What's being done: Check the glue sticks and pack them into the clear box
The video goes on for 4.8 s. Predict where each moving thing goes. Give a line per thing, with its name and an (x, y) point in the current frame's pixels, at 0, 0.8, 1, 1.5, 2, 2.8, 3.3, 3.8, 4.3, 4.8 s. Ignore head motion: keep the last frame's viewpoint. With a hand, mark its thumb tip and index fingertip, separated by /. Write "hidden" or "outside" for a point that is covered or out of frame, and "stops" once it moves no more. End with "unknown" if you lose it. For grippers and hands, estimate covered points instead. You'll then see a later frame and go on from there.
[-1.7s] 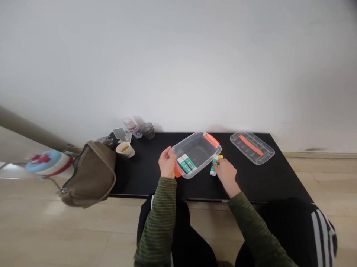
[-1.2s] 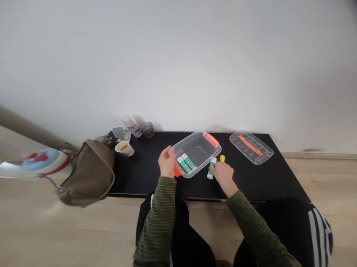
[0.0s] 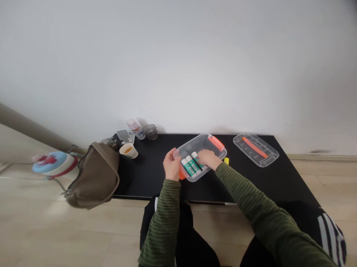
clear plastic box with orange latches: (200, 156) (201, 157) (201, 157) (201, 156) (205, 158) (219, 166) (221, 167) (223, 167) stops
green and white glue stick: (188, 168) (189, 168) (189, 168) (189, 169) (191, 169) (204, 175) (205, 175) (205, 175) (209, 175) (209, 173)
green and white glue stick: (192, 165) (194, 165) (194, 165) (194, 165) (196, 166) (210, 173) (211, 174) (211, 174) (215, 174) (215, 173)
green and white glue stick: (197, 160) (199, 163) (198, 162) (198, 162) (201, 164) (217, 171) (217, 173) (217, 173) (221, 173) (224, 172)
yellow glue stick: (226, 161) (226, 161) (226, 161) (227, 166) (237, 169) (226, 166) (224, 174) (228, 175) (235, 174) (243, 173)
left hand: (181, 158)/(176, 149) (182, 158)/(177, 149) (182, 158)/(177, 149) (183, 156)/(177, 149) (185, 157)/(180, 149) (200, 159)/(196, 150) (201, 161)/(198, 151) (202, 161)/(199, 151) (203, 161)/(200, 152) (205, 159)/(201, 151)
right hand: (199, 163)/(199, 160) (204, 149)/(201, 147) (234, 150)/(233, 145) (225, 163)/(229, 159) (237, 169)/(238, 167) (223, 166)/(225, 165) (221, 170)/(223, 165) (259, 155)/(256, 151) (260, 165)/(259, 165) (273, 157)/(273, 153)

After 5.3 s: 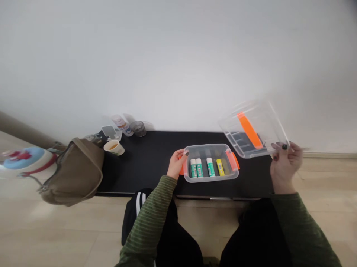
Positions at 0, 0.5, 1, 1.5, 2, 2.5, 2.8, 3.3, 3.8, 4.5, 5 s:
clear lid with orange handle: (252, 131) (213, 160) stops
green and white glue stick: (211, 168) (215, 170) (216, 169) (216, 170) (217, 171) stops
left hand: (188, 153)/(186, 151) (185, 151)/(187, 150) (188, 153)/(189, 151) (189, 153)/(189, 151) (189, 153)/(185, 149) (193, 164)/(192, 159) (193, 162)/(192, 158) (192, 161)/(190, 155) stops
right hand: (280, 147)/(285, 144) (235, 147)/(234, 146) (225, 142)/(224, 142) (225, 144)/(224, 144) (229, 144)/(227, 145) (231, 156)/(228, 158) (231, 161)/(230, 153) (231, 160)/(233, 151) (231, 161)/(233, 151) (233, 160)/(235, 151) (225, 209)/(223, 209)

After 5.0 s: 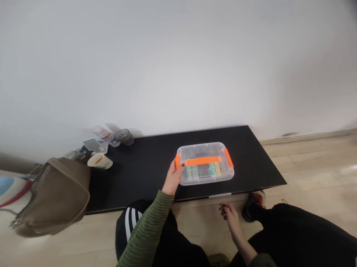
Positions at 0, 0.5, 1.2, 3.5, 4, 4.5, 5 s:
clear plastic box with orange latches: (205, 165) (205, 164) (205, 164) (203, 213) (200, 210) (200, 207) hidden
clear lid with orange handle: (204, 161) (204, 160) (204, 159) (202, 208) (200, 205) (199, 202) hidden
green and white glue stick: (212, 171) (212, 170) (212, 170) hidden (204, 214) hidden hidden
yellow glue stick: (218, 170) (217, 168) (218, 168) hidden (214, 209) (213, 207) hidden
white drawer with metal handle: (220, 196) (220, 196) (221, 202) (233, 243) (233, 243) (233, 238) (225, 211)
left hand: (183, 163)/(180, 155) (184, 163)/(184, 160) (185, 163)/(184, 160) (187, 217)/(182, 203) (201, 237)/(204, 227) unknown
right hand: (223, 206)/(222, 205) (219, 195)/(221, 196) (220, 206)/(224, 207) (219, 205)/(217, 200) (223, 216)/(220, 210) (222, 241)/(222, 251) (218, 214)/(214, 215)

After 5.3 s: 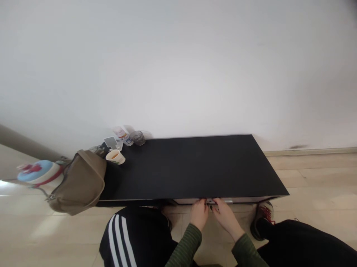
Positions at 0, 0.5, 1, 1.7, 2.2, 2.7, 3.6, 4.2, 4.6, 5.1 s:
clear plastic box with orange latches: hidden hidden hidden hidden hidden hidden (202, 211) (215, 220) (234, 227) (243, 188)
clear lid with orange handle: hidden hidden hidden hidden hidden hidden (203, 207) (214, 217) (233, 222) (243, 183)
yellow glue stick: hidden hidden hidden hidden hidden hidden hidden (225, 229) (233, 214) (245, 191)
white drawer with metal handle: (221, 201) (221, 202) (221, 202) (221, 202) (221, 201) (222, 207) (229, 253) (229, 253) (229, 253) (228, 223)
left hand: (206, 207)/(207, 203) (208, 222)/(209, 215) (163, 244)/(184, 199) (204, 189)/(199, 171) (199, 198)/(196, 185) (199, 197)/(197, 185) (199, 216)/(199, 199) (202, 218)/(199, 200) (200, 222)/(197, 204) (209, 219)/(205, 199)
right hand: (215, 208)/(211, 202) (215, 221)/(208, 208) outside/(306, 209) (230, 196)/(228, 193) (218, 201)/(218, 204) (215, 212)/(220, 215) (217, 211)/(219, 214) (228, 222)/(231, 223) (253, 225)/(258, 226) (268, 185)/(263, 183)

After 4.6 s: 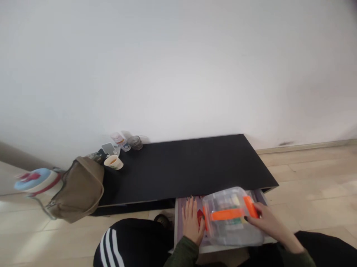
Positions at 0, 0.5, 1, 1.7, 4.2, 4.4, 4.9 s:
clear plastic box with orange latches: (231, 220) (237, 182) (208, 168) (207, 165) (192, 154) (194, 155) (199, 158)
clear lid with orange handle: (229, 215) (235, 177) (208, 162) (206, 162) (231, 146) stops
green and white glue stick: hidden hidden hidden hidden (180, 163) (181, 163) (188, 161)
yellow glue stick: (229, 208) (238, 184) (211, 170) (213, 167) (199, 154) (200, 153) (203, 150)
white drawer with metal handle: (226, 248) (225, 217) (216, 199) stops
left hand: (200, 219)/(196, 202) (208, 217)/(203, 197) (183, 167)/(185, 164) (184, 157)/(188, 159) (168, 153)/(173, 156) (171, 153)/(175, 153) (179, 158)/(180, 154)
right hand: (247, 216)/(253, 216) (257, 176)/(254, 176) (225, 160)/(223, 163) (227, 156)/(226, 160) (234, 160)/(230, 157) (221, 153)/(217, 149) (195, 161)/(202, 152)

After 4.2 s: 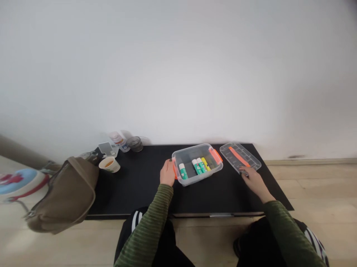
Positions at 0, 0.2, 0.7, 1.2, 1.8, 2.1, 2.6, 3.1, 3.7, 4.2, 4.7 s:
clear plastic box with orange latches: (197, 164) (199, 165) (206, 169) (199, 165) (188, 163) stops
green and white glue stick: (183, 171) (184, 171) (192, 170) (190, 170) (193, 166) stops
green and white glue stick: (197, 168) (198, 168) (202, 167) (198, 160) (215, 187) (215, 191) (211, 192) (218, 194) (221, 175) (219, 179) (220, 178)
green and white glue stick: (201, 166) (203, 166) (207, 167) (203, 158) (219, 187) (220, 188) (221, 189) (223, 190) (224, 171) (224, 175) (225, 178)
yellow glue stick: (206, 164) (207, 164) (207, 158) (210, 166) (213, 179) (216, 183) (213, 185) hidden hidden (226, 166) (225, 169)
white glue stick cap: hidden hidden hidden hidden hidden (212, 188) (207, 186) (196, 179) (214, 183) (214, 181) (212, 181)
yellow glue stick cap: hidden hidden hidden hidden (210, 179) (208, 178) (204, 178) (200, 177) (210, 179) (209, 177) (210, 176)
left hand: (171, 160)/(176, 164) (174, 162)/(178, 161) (184, 168)/(184, 162) (176, 163)/(177, 161) (205, 183)/(205, 168) (215, 191)/(212, 182) (209, 187)/(210, 187) (202, 181)/(203, 180) (215, 190)/(215, 177) (215, 187)/(212, 176) (207, 179)/(207, 180)
right hand: (244, 174)/(239, 170) (232, 166)/(227, 161) (199, 170)/(207, 160) (201, 168)/(202, 157) (217, 190)/(212, 175) (213, 197)/(212, 183) (210, 199)/(211, 188) (221, 199)/(221, 187) (220, 176)/(224, 167) (222, 171)/(228, 163) (227, 168)/(224, 173)

